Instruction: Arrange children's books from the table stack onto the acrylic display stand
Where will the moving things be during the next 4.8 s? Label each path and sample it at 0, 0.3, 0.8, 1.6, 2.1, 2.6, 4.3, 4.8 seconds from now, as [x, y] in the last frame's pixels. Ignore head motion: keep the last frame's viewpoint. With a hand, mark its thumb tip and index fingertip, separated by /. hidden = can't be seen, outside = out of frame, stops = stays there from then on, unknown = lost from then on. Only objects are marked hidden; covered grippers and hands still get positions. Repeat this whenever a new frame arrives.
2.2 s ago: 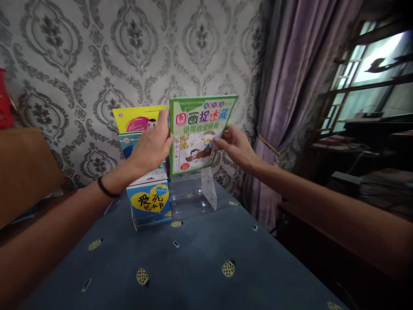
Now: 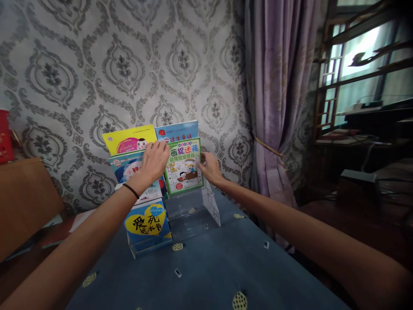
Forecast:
green-bordered picture puzzle book: [183, 166] [183, 166] [182, 167] [182, 168] [182, 168] [183, 168] [164, 174] [164, 174]
orange-brown picture puzzle book: [75, 224] [75, 224] [75, 224] [75, 224] [75, 224] [75, 224] [75, 224] [50, 228]
left hand: [162, 154]/[168, 153] [160, 154]/[167, 151] [161, 152]/[167, 147] [162, 146]/[165, 146] [161, 146]/[162, 146] [162, 146]/[161, 147] unknown

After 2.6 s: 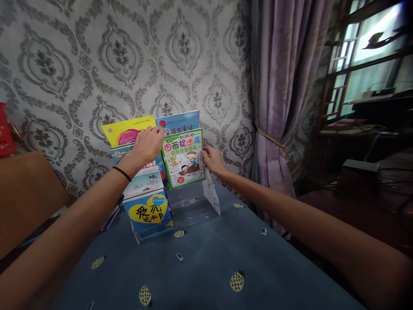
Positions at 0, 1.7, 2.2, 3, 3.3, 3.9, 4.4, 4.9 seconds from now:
green-bordered picture puzzle book: [184, 159] [165, 165] stops
orange-brown picture puzzle book: [80, 215] [80, 215] [82, 214] [84, 212] [83, 213] [68, 277] outside outside

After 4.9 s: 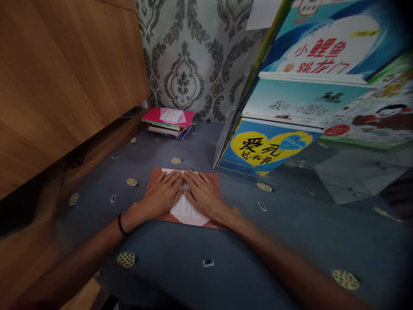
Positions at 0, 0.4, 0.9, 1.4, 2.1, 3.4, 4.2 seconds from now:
left hand: [182, 191]/[186, 178] [169, 182]/[177, 176] [167, 174]/[172, 174] [166, 173]/[172, 174] [166, 171]/[172, 172] [153, 152]/[165, 159] [157, 157]/[167, 163]
right hand: [185, 190]/[180, 174] [185, 191]/[179, 179] [147, 230]/[139, 217] [146, 227]/[140, 214] [143, 223]/[138, 209] [147, 204]/[143, 186] [151, 191]/[151, 177]

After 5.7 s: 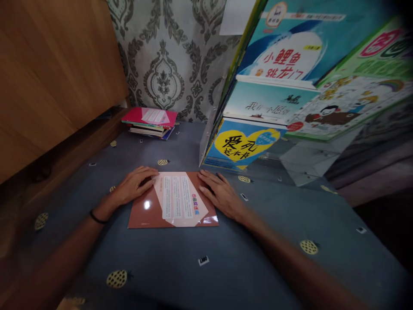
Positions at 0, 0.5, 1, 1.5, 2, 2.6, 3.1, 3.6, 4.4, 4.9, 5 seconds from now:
orange-brown picture puzzle book: [174, 198] [173, 199] [174, 200] [176, 198] [175, 195] [177, 191] [182, 211] [179, 213] stops
left hand: [155, 180]/[160, 176] [158, 181]/[161, 176] [159, 182]/[161, 177] [174, 214]/[177, 196] [171, 221]/[183, 211] [158, 177]/[157, 186] [144, 188]/[142, 198] [139, 182]/[147, 170] [140, 181]/[145, 170] [157, 184]/[163, 179] [158, 184]/[164, 177]
right hand: [198, 188]/[194, 174] [210, 224]/[206, 185] [202, 183]/[202, 169] [206, 176]/[199, 171] [204, 180]/[197, 173] [221, 176]/[201, 175] [194, 197]/[203, 199] [155, 201]/[148, 193] [152, 194]/[152, 178] [161, 193]/[158, 178] [163, 192]/[161, 176]

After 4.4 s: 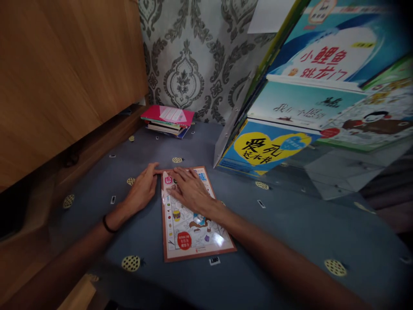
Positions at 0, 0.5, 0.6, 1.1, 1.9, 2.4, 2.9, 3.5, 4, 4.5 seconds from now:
left hand: [156, 175]/[161, 165] [171, 180]/[177, 175] [172, 180]/[178, 174] [171, 180]/[177, 175] [191, 174]/[204, 170] [192, 173]/[204, 170] [191, 173]/[205, 170] [201, 184]/[212, 182] [200, 188]/[215, 188] [204, 195]/[218, 198]
right hand: [166, 189]/[167, 173] [174, 189]/[172, 174] [177, 188]/[175, 173] [195, 182]/[194, 171] [213, 167]/[205, 162] [219, 181]/[205, 178] [216, 175]/[205, 166] [215, 175]/[205, 169] [213, 179]/[204, 172] [212, 180]/[203, 173]

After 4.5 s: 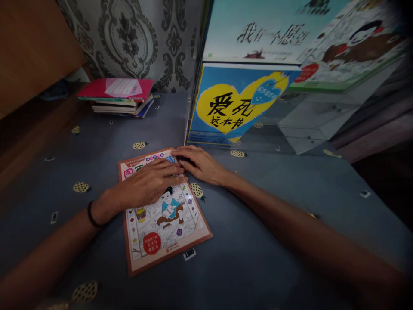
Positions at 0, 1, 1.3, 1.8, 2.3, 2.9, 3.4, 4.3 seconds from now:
orange-brown picture puzzle book: [161, 208] [160, 204] [161, 204] [160, 204] [154, 214] [154, 213] [155, 211] [163, 203]
left hand: [170, 182]/[187, 181] [185, 219]/[208, 223] [191, 235]/[213, 237] [188, 238]/[210, 237] [148, 203]/[160, 192] [149, 206]/[158, 192] [135, 190]/[133, 175] [137, 189]/[136, 173]
right hand: [179, 161]/[169, 155] [175, 167]/[168, 155] [174, 167]/[168, 156] [177, 173]/[169, 160] outside/[124, 292] [191, 305]/[175, 252] [198, 282]/[183, 238] [155, 180]/[149, 165]

